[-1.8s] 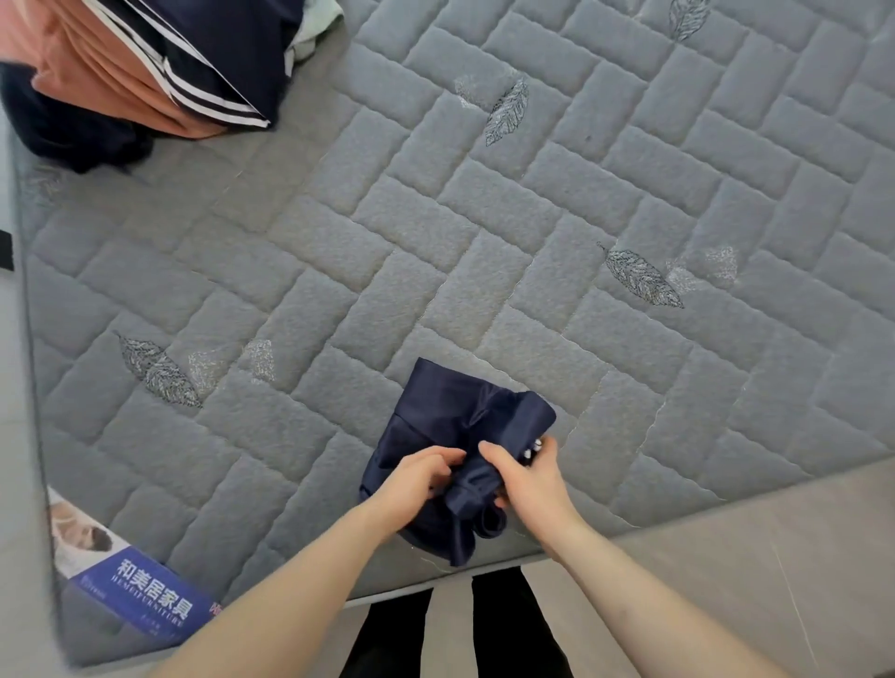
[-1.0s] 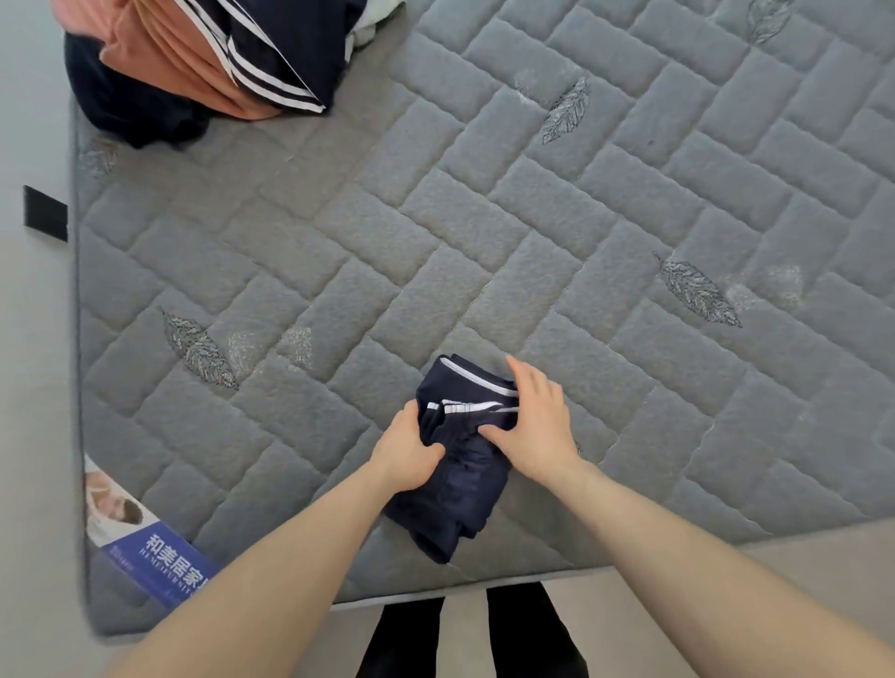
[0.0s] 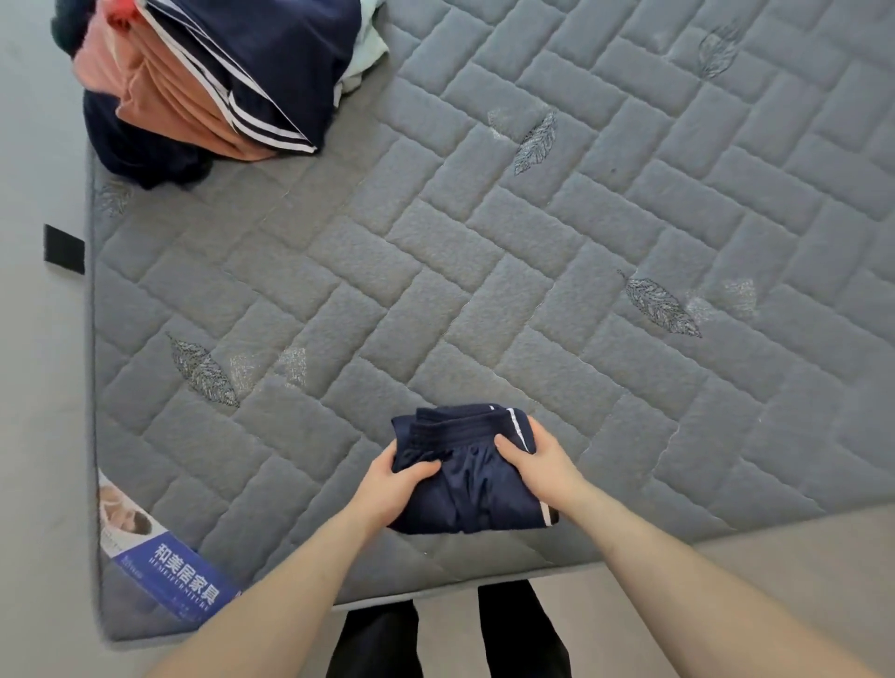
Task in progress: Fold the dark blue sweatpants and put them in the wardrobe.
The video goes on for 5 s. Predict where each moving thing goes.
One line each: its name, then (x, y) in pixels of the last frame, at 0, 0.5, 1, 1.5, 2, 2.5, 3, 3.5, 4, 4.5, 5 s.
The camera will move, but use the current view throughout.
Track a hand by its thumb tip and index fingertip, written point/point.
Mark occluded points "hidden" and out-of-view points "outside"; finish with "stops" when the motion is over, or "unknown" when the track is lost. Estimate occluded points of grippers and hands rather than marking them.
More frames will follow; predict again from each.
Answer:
shiny dark blue sweatpants: (468, 475) outside hidden hidden hidden hidden hidden hidden hidden hidden hidden
left hand: (441, 467)/(433, 445) (581, 653)/(559, 584) unknown
right hand: (495, 439)/(494, 416) outside unknown

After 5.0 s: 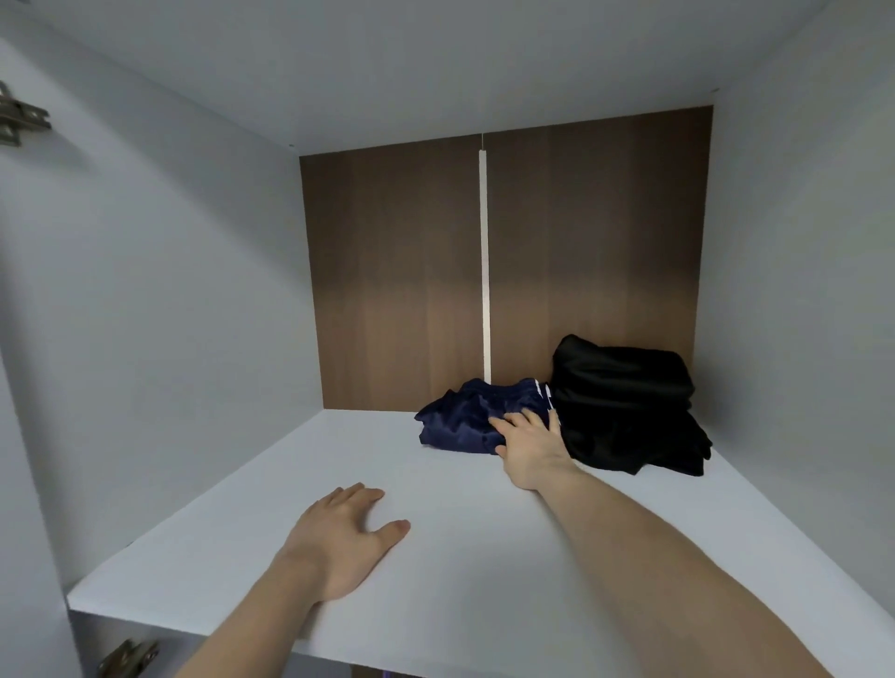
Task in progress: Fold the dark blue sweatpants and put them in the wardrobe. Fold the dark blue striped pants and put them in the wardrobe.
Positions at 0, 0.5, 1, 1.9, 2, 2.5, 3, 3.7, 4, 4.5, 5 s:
left hand: (403, 514)/(379, 485) (368, 534)/(358, 509) outside unknown
right hand: (498, 440)/(492, 409) (459, 534)/(476, 487) outside unknown

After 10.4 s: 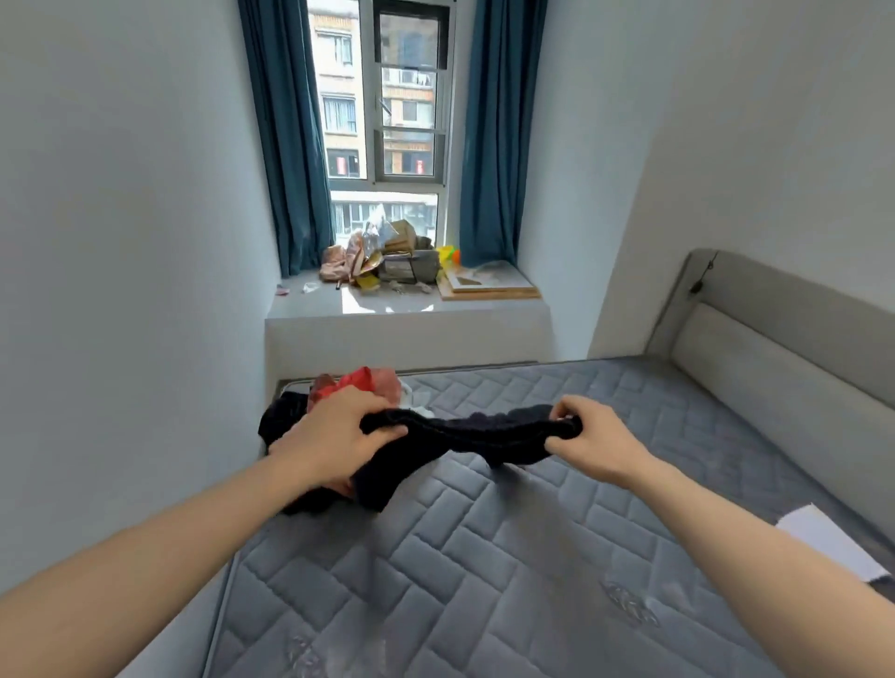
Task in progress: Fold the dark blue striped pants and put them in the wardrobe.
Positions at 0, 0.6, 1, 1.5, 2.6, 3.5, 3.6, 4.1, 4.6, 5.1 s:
dark blue white-striped pants: (461, 436) outside outside outside outside (503, 641) (501, 630) (492, 600) (500, 584) (495, 577)
left hand: (407, 418)/(400, 426) outside outside outside outside/(431, 672) (418, 616)/(404, 587) (430, 598)/(403, 567) (444, 599)/(405, 551) (445, 597)/(400, 543) (445, 598)/(399, 545)
right hand: (554, 435)/(560, 425) outside outside outside outside (552, 641)/(551, 631) (530, 616)/(531, 598) (460, 547)/(466, 553) (506, 526)/(521, 510) (508, 467)/(506, 474)

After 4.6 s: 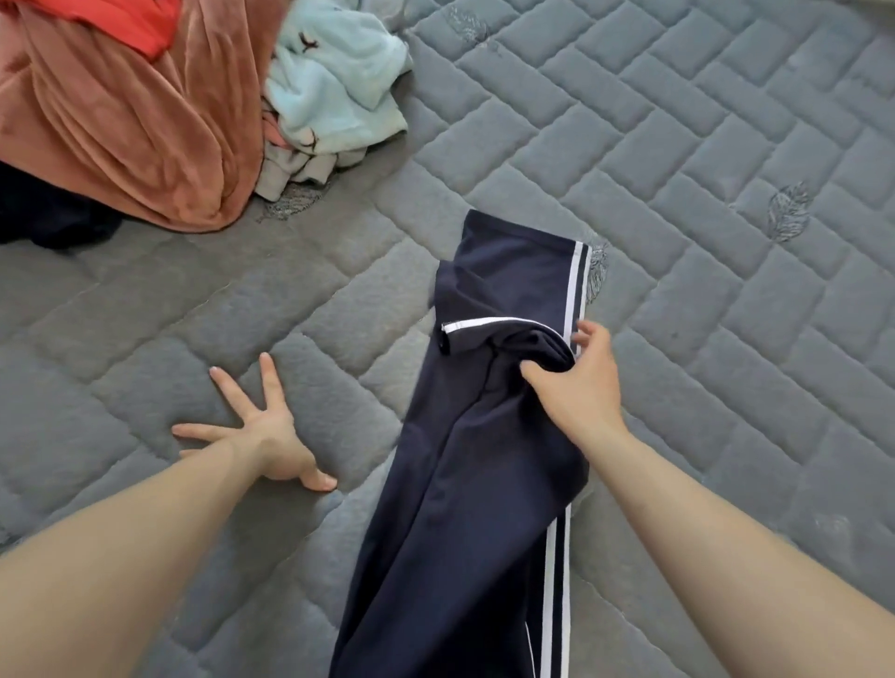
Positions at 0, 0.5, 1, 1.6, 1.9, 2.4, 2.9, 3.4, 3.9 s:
dark blue white-striped pants: (475, 482) (469, 453) (471, 450) (476, 453) (465, 509) outside outside outside outside
left hand: (341, 490)/(252, 356) (340, 494)/(254, 357) (339, 492)/(255, 358) (338, 491)/(252, 353) (342, 488)/(249, 353) (427, 592)/(426, 592) outside (438, 531)/(413, 418) (444, 443)/(442, 448)
right hand: (524, 362)/(570, 327) (568, 216)/(556, 231) (565, 256)/(574, 272) (540, 246)/(536, 237) (565, 309)/(556, 290) outside outside (531, 549)/(601, 479) (595, 464)/(609, 467)

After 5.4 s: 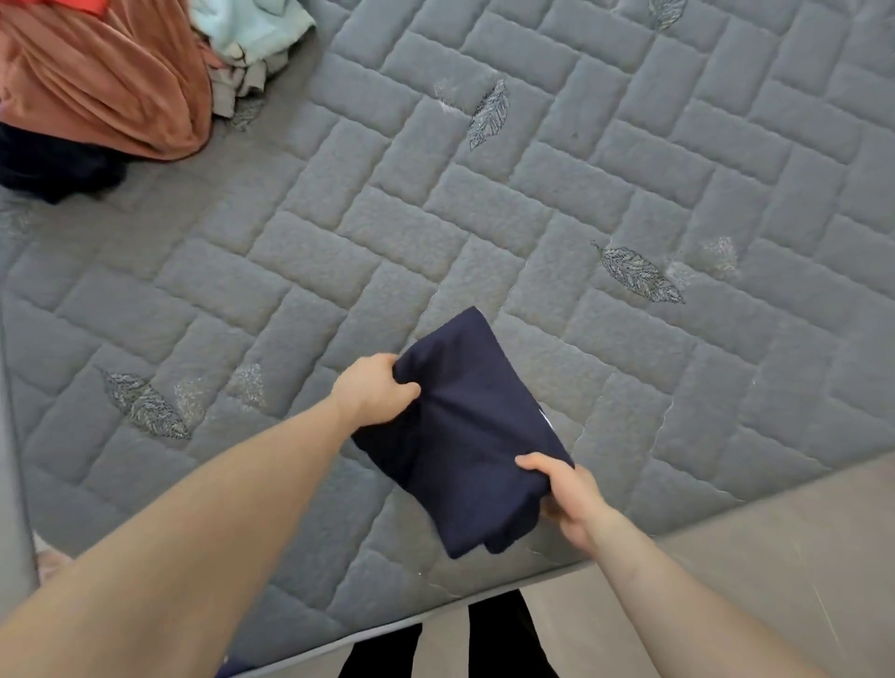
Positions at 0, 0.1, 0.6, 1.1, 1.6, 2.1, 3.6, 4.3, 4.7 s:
dark blue white-striped pants: (468, 431) (472, 428) (458, 424) (409, 423) (408, 426) outside hidden hidden hidden
left hand: (415, 386)/(405, 385) (405, 418)/(397, 422) (469, 463)/(479, 423) (395, 430)/(355, 404) (386, 405)/(383, 402) unknown
right hand: (510, 469)/(520, 467) (538, 416)/(551, 419) (506, 427)/(519, 408) (402, 411)/(408, 377) (423, 413)/(442, 403) outside unknown

